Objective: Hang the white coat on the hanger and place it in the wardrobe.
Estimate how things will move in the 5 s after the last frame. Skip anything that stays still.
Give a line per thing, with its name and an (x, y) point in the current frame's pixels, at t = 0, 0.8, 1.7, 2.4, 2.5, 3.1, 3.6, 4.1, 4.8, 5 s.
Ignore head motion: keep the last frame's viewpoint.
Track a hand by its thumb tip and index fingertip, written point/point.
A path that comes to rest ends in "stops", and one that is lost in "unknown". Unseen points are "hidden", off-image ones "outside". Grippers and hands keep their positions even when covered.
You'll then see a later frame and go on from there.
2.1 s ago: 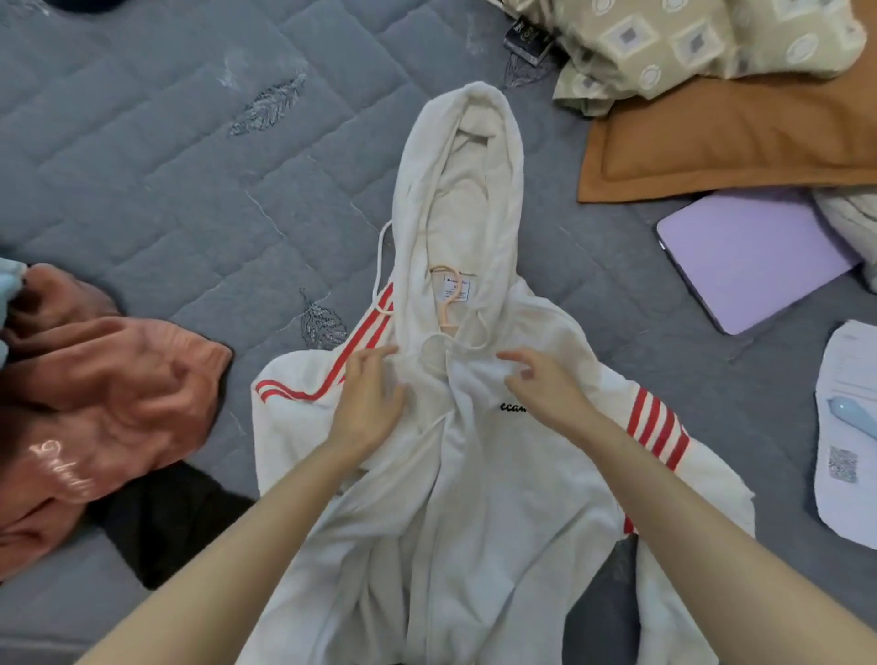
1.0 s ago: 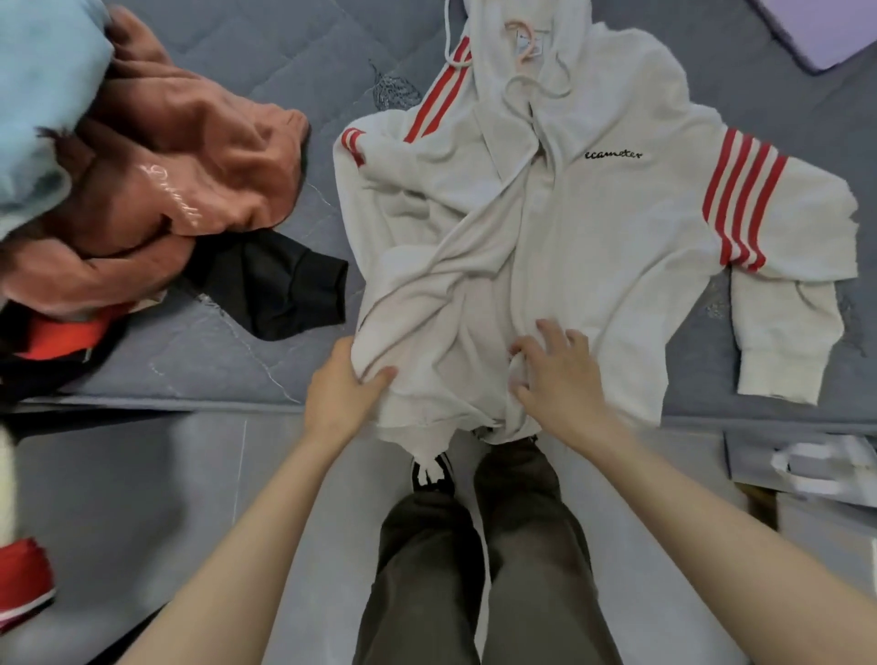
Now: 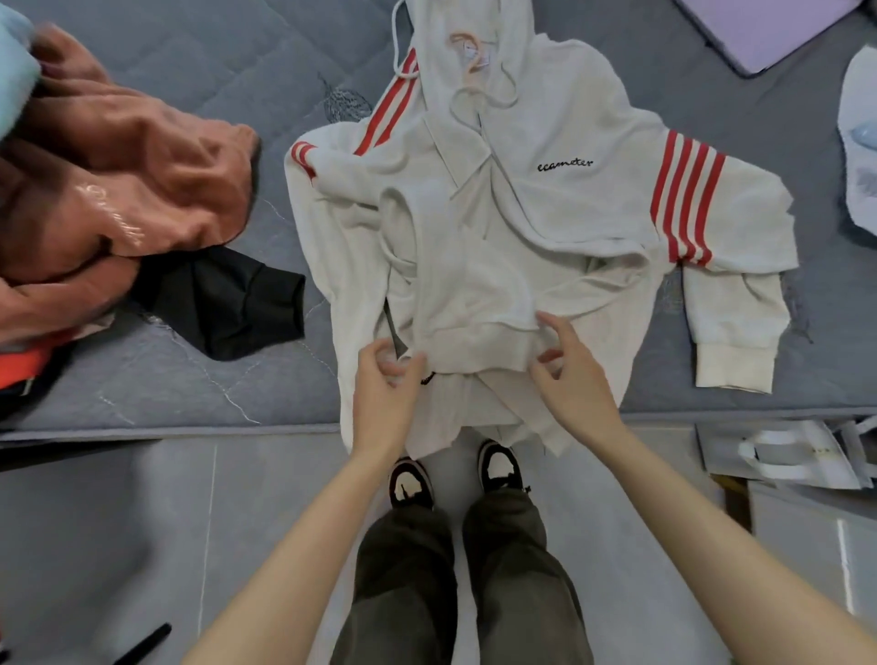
white hoodie with red stripes: (493, 240) (494, 232) (490, 239) (496, 238) (499, 241) (510, 247) (509, 249) (508, 248) (509, 252) (506, 255)
left hand: (424, 348)/(397, 336) (328, 218)/(359, 178) (451, 363)/(440, 374) (461, 375)/(454, 377) (469, 374)/(460, 379) (497, 382)/(484, 390) (503, 387)/(492, 388) (494, 392)/(472, 409) (494, 437)/(465, 457) (482, 442)/(447, 466)
right hand: (534, 360)/(535, 311) (609, 308)/(590, 321) (459, 358)/(471, 372) (489, 392)/(487, 388) (490, 399)/(485, 396) (501, 413)/(498, 412) (509, 410)/(506, 406) (501, 408)/(507, 408) (497, 450)/(493, 463) (488, 449)/(488, 470)

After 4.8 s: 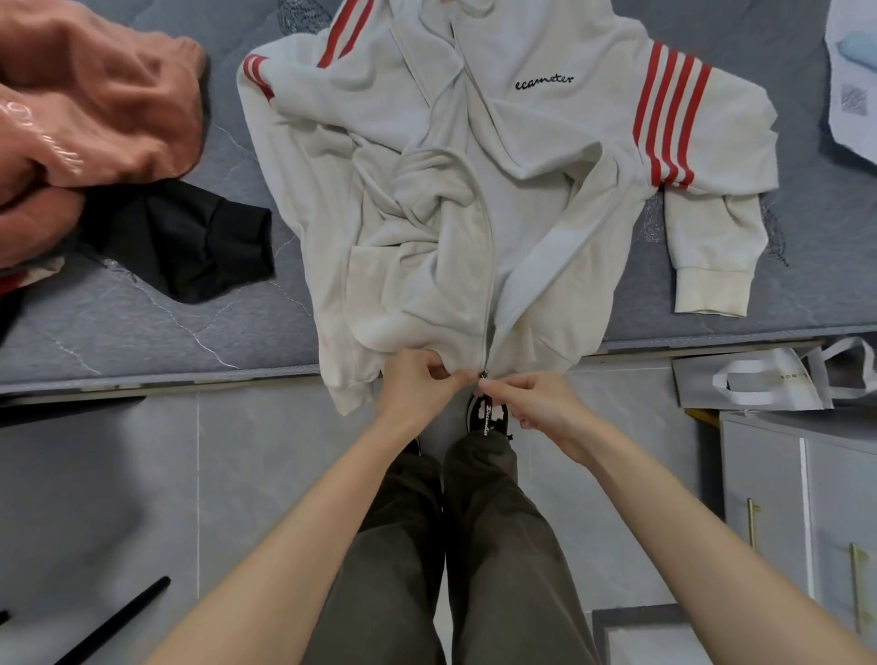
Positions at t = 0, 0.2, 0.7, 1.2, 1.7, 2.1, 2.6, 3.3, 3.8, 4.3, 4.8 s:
white hoodie with red stripes: (486, 171) (483, 174) (476, 173) (475, 187) (465, 177) (456, 181) (429, 138) (450, 108) (466, 82) (475, 99) (470, 117)
left hand: (477, 366)/(448, 388) (464, 372)/(430, 396) (451, 373)/(438, 397) (458, 393)/(443, 406) (454, 378)/(418, 407) (460, 337)/(440, 368) (423, 360)/(383, 361) (409, 194)/(404, 206) (444, 175)/(418, 174) outside (404, 40)/(404, 17)
right hand: (479, 378)/(476, 392) (471, 378)/(471, 398) (474, 383)/(471, 391) (489, 342)/(494, 344) (479, 315)/(482, 328) (470, 300)/(473, 309) (449, 176)/(453, 186) outside outside outside (555, 11)/outside

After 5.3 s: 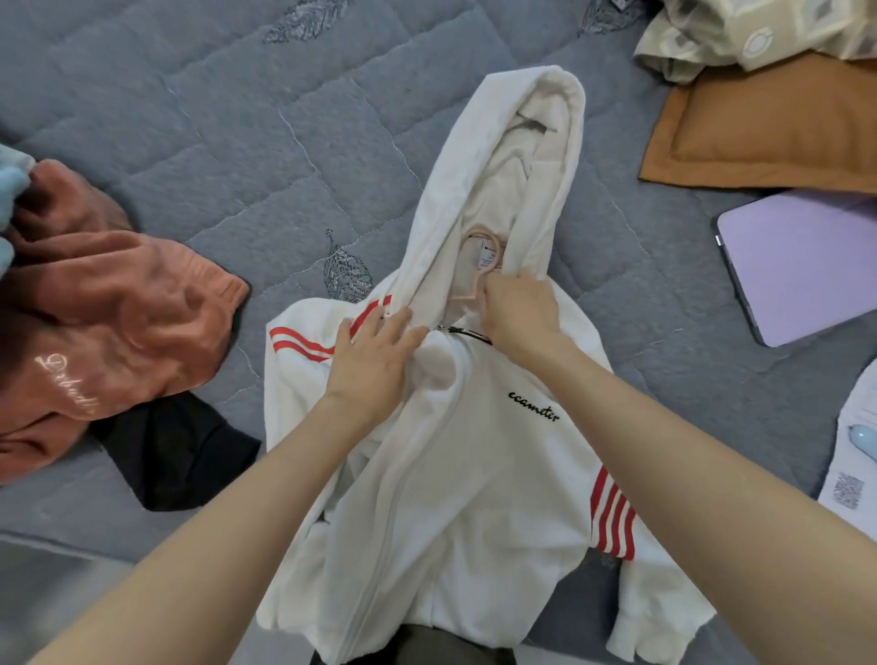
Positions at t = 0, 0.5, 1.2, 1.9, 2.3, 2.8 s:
white hoodie with red stripes: (452, 439) (452, 438) outside hidden hidden hidden
pale pink hanger: (478, 285) (484, 294) (197, 659) hidden hidden hidden
left hand: (397, 355)/(421, 320) (414, 363)/(430, 321) outside unknown
right hand: (491, 295)/(486, 289) (473, 310)/(487, 311) outside unknown

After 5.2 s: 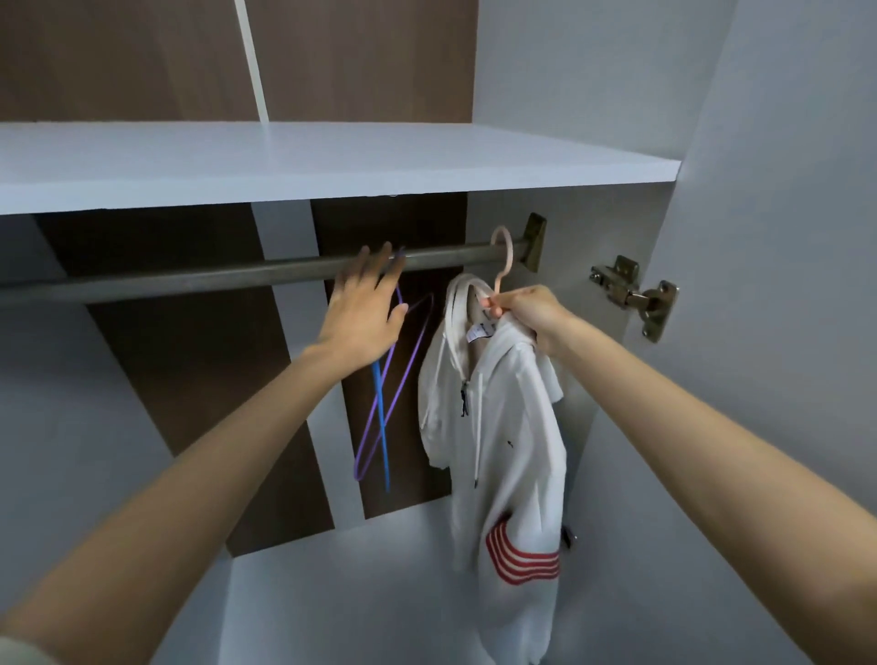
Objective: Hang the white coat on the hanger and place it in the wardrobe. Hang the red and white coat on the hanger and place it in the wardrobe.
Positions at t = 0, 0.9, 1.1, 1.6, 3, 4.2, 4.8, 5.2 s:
white hoodie with red stripes: (504, 446) (465, 433) (472, 451) (474, 518) hidden hidden hidden hidden
pale pink hanger: (497, 288) (465, 289) (468, 292) (471, 325) hidden hidden hidden hidden
blue wire hanger: (380, 377) (378, 376) (381, 392) (359, 366) hidden hidden hidden hidden
left hand: (405, 299)/(400, 244) (402, 307)/(400, 261) (405, 309)/(402, 268) (455, 429)/(456, 374) unknown
right hand: (494, 306)/(484, 313) (468, 297)/(463, 303) (484, 311)/(470, 307) (554, 470)/(542, 465) unknown

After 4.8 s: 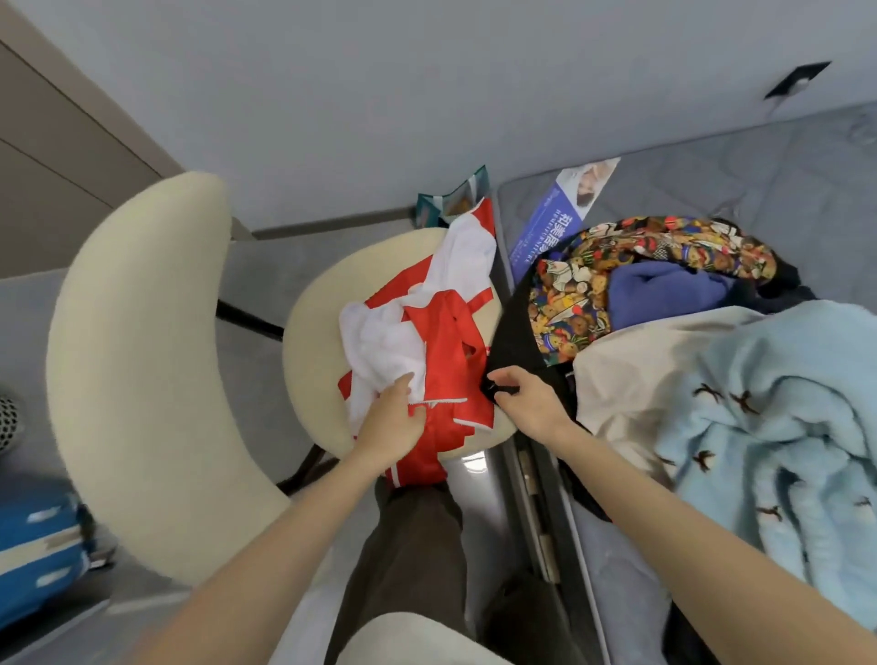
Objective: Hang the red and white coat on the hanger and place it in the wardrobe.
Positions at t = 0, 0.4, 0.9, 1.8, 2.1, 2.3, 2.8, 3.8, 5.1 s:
red and white jacket: (422, 350) (428, 342) (420, 344) outside outside outside outside hidden outside
left hand: (420, 399)/(411, 368) (441, 377)/(428, 370) (391, 353)/(388, 353) outside outside outside unknown
right hand: (499, 392)/(489, 373) (478, 360)/(490, 342) (471, 357)/(471, 361) outside outside unknown

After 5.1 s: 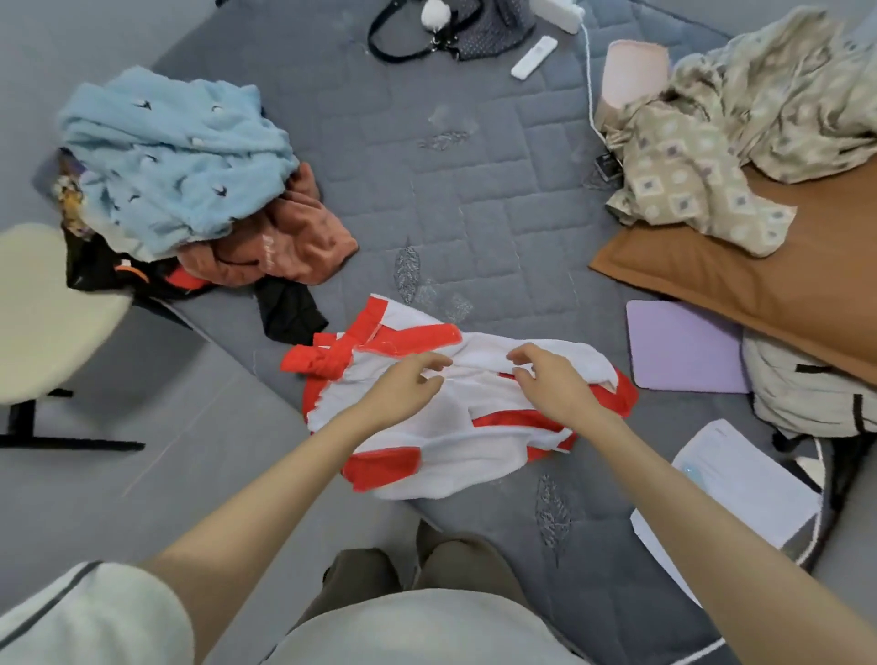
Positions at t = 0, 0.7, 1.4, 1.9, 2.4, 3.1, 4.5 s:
left hand: (436, 377)/(449, 360) outside unknown
right hand: (519, 367)/(511, 356) outside unknown

